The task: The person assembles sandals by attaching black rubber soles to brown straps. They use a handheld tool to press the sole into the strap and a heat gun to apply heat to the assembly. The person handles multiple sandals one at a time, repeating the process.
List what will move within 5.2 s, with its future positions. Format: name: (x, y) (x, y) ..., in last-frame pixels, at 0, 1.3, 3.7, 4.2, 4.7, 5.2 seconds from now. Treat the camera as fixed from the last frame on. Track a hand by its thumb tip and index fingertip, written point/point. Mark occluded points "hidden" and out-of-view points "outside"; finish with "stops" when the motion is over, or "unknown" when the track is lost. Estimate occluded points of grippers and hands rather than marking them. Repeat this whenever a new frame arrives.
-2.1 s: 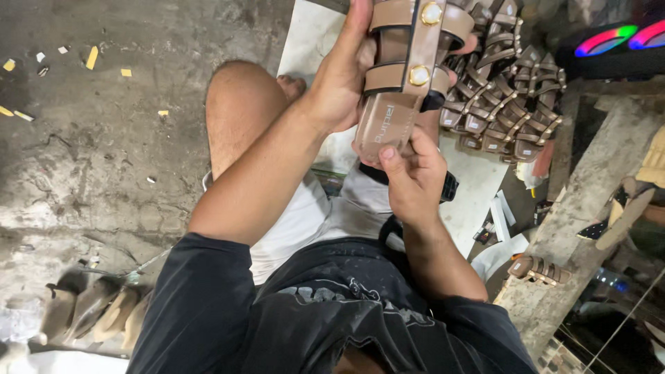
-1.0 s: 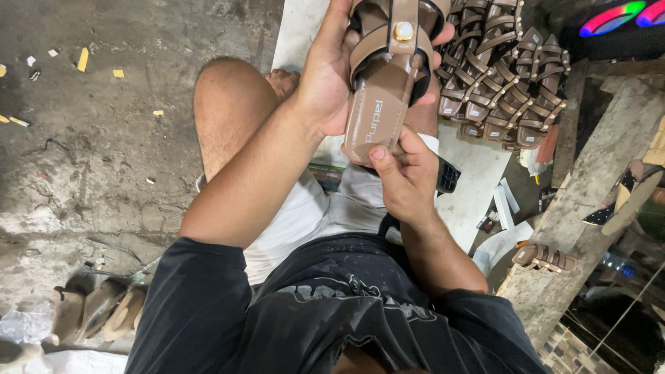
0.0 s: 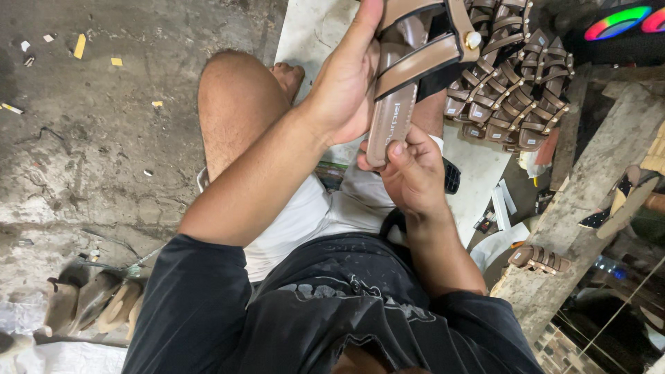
brown studded sandal: (410, 62) (415, 68) (324, 125) (325, 125) (335, 151) hidden
brown strapped sandal upper: hidden hidden hidden hidden outside (432, 125)
left hand: (366, 0)/(442, 31) (374, 8)/(453, 38) (421, 110)/(401, 63) (424, 109)/(405, 62) outside (441, 107)/(453, 47)
right hand: (398, 146)/(382, 122) (388, 156)/(385, 125) unknown

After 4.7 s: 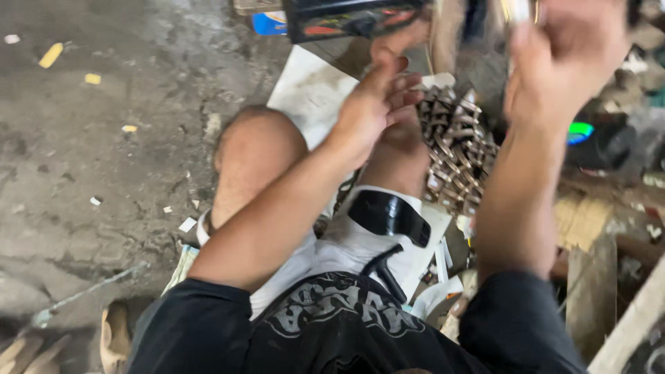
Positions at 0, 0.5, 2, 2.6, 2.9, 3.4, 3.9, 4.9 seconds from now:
brown strapped sandal upper: (514, 16) (432, 183) (404, 236) (398, 245) (399, 244) (426, 242) (428, 242) (434, 259)
black rubber sole: (389, 216) (429, 233) (420, 285) (422, 288) (421, 290) (412, 266) (432, 266) (449, 274)
left hand: (397, 65)/(411, 64) (440, 170)/(453, 127) (399, 251)/(424, 226) (426, 269)/(432, 227) (428, 267)/(434, 229) (404, 237)/(405, 207) (384, 297)/(385, 242) (435, 281)/(442, 239)
right hand: (529, 51)/(558, 47) (420, 222)/(423, 212) (426, 264)/(428, 246) (424, 267)/(429, 246) (423, 270)/(430, 247) (421, 304)/(426, 273) (466, 268)/(471, 259) (447, 270)/(458, 261)

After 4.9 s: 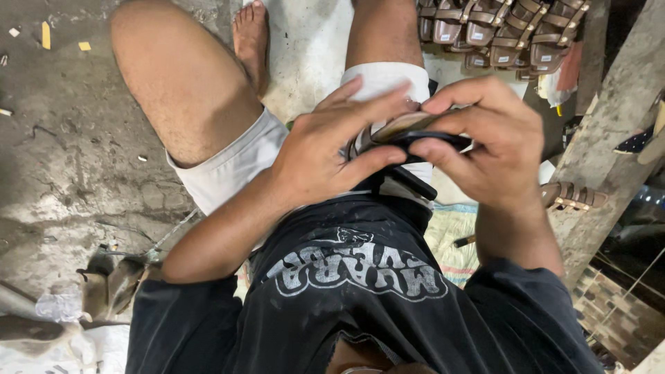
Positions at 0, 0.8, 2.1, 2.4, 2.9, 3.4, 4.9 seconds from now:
brown strapped sandal upper: (390, 127) (396, 105) (364, 100) (354, 89) (357, 92) (395, 98) (370, 127)
black rubber sole: (416, 142) (399, 129) (373, 83) (364, 79) (367, 85) (401, 92) (377, 107)
left hand: (396, 157)/(393, 93) (386, 129)/(392, 98) (353, 70)/(340, 37) (401, 104)/(399, 92) (399, 103)/(395, 92) (418, 99)/(414, 87) (367, 139)/(358, 116)
right hand: (413, 138)/(431, 120) (420, 112)/(434, 98) (396, 109)/(411, 85) (398, 112)/(412, 87) (420, 105)/(423, 90) (463, 115)/(457, 88) (373, 134)/(378, 125)

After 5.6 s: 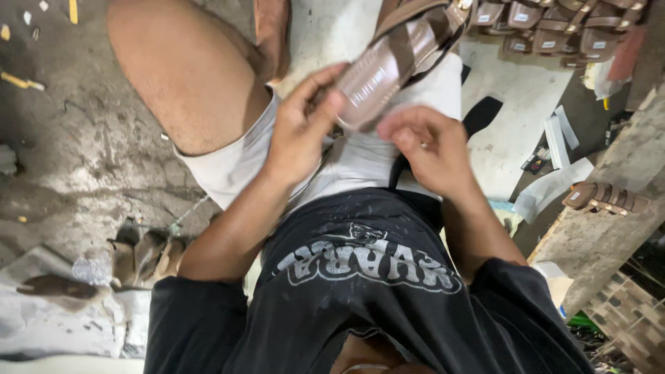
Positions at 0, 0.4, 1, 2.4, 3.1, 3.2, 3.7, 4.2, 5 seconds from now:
brown strapped sandal upper: (400, 52) (401, 63) (365, 77) (331, 117) (335, 111) (332, 114) (334, 127) (340, 129) (331, 136)
black rubber sole: (416, 75) hidden hidden hidden hidden (357, 127) (353, 132) (356, 135) (349, 138)
black-handled cobbler's hammer: (399, 168) (399, 168) (399, 168) (399, 168) (399, 168) (399, 168) (395, 161) (419, 188) (399, 175)
left hand: (336, 95)/(344, 70) (353, 101)/(351, 51) (355, 104)/(342, 42) (298, 73)/(323, 53) (299, 58)/(310, 56) (320, 87)/(312, 60) (352, 130)/(334, 67) (344, 181)/(336, 78) (341, 183)/(335, 92)
right hand: (401, 130)/(402, 125) (403, 126)/(394, 86) (383, 115)/(376, 120) (360, 156)/(359, 143) (338, 185)/(339, 131) (336, 190)/(344, 131) (407, 169)/(399, 134) (393, 184)/(394, 165) (373, 187)/(369, 177)

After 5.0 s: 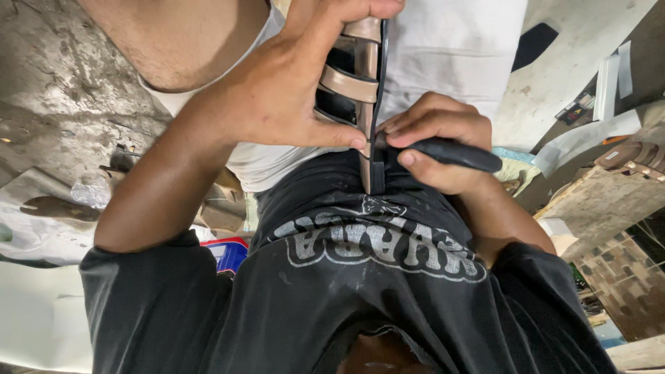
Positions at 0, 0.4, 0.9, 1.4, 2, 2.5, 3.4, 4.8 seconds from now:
brown strapped sandal upper: (355, 83) (359, 83) (374, 78) (384, 78) (386, 90) (394, 93) (406, 66) (393, 134)
black rubber sole: (379, 88) (387, 83) (406, 81) (417, 86) (426, 90) (434, 94) (449, 69) (410, 138)
black-handled cobbler's hammer: (445, 152) (465, 133) (497, 127) (507, 132) (541, 134) (545, 157) (569, 126) (497, 164)
left hand: (359, 145)/(370, 15) (363, 120)/(392, 12) (382, 132)/(407, 4) (399, 141)/outside (408, 130)/(428, 26) (418, 133)/(433, 12) (423, 95)/(448, 34) (397, 164)/(432, 119)
right hand: (400, 154)/(396, 140) (409, 135)/(406, 121) (425, 129)/(422, 112) (431, 135)/(428, 116) (449, 134)/(446, 114) (465, 142)/(465, 114) (474, 120)/(476, 94) (440, 163)/(436, 149)

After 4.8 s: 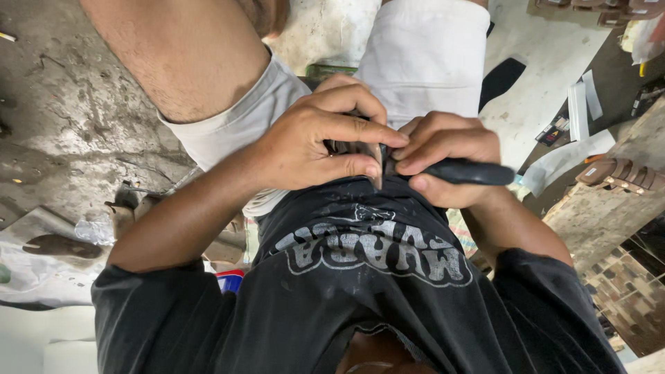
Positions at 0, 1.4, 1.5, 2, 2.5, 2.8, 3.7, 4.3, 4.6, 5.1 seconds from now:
brown strapped sandal upper: (369, 154) (335, 130) (341, 130) (351, 139) (356, 142) (356, 139) (369, 146) (363, 144) (367, 143) (353, 139)
black rubber sole: (383, 156) (350, 129) (356, 129) (365, 138) (370, 142) (369, 138) (382, 144) (377, 143) (381, 142) (367, 138)
black-handled cobbler's hammer: (455, 171) (414, 203) (430, 196) (438, 202) (444, 204) (441, 201) (450, 182) (452, 188) (462, 195) (457, 157)
left hand: (375, 180)/(400, 139) (350, 176)/(338, 48) (350, 185)/(349, 61) (362, 204)/(362, 75) (361, 212)/(371, 87) (369, 211)/(379, 91) (372, 191)/(394, 117) (373, 202)/(386, 93) (374, 201)/(393, 94) (362, 176)/(366, 73)
right hand: (413, 177)/(408, 166) (376, 211)/(386, 175) (392, 208)/(392, 184) (395, 211)/(394, 199) (401, 210)/(401, 197) (391, 211)/(392, 202) (405, 195)/(402, 182) (413, 212)/(407, 199) (407, 215)/(404, 203) (418, 166)/(415, 159)

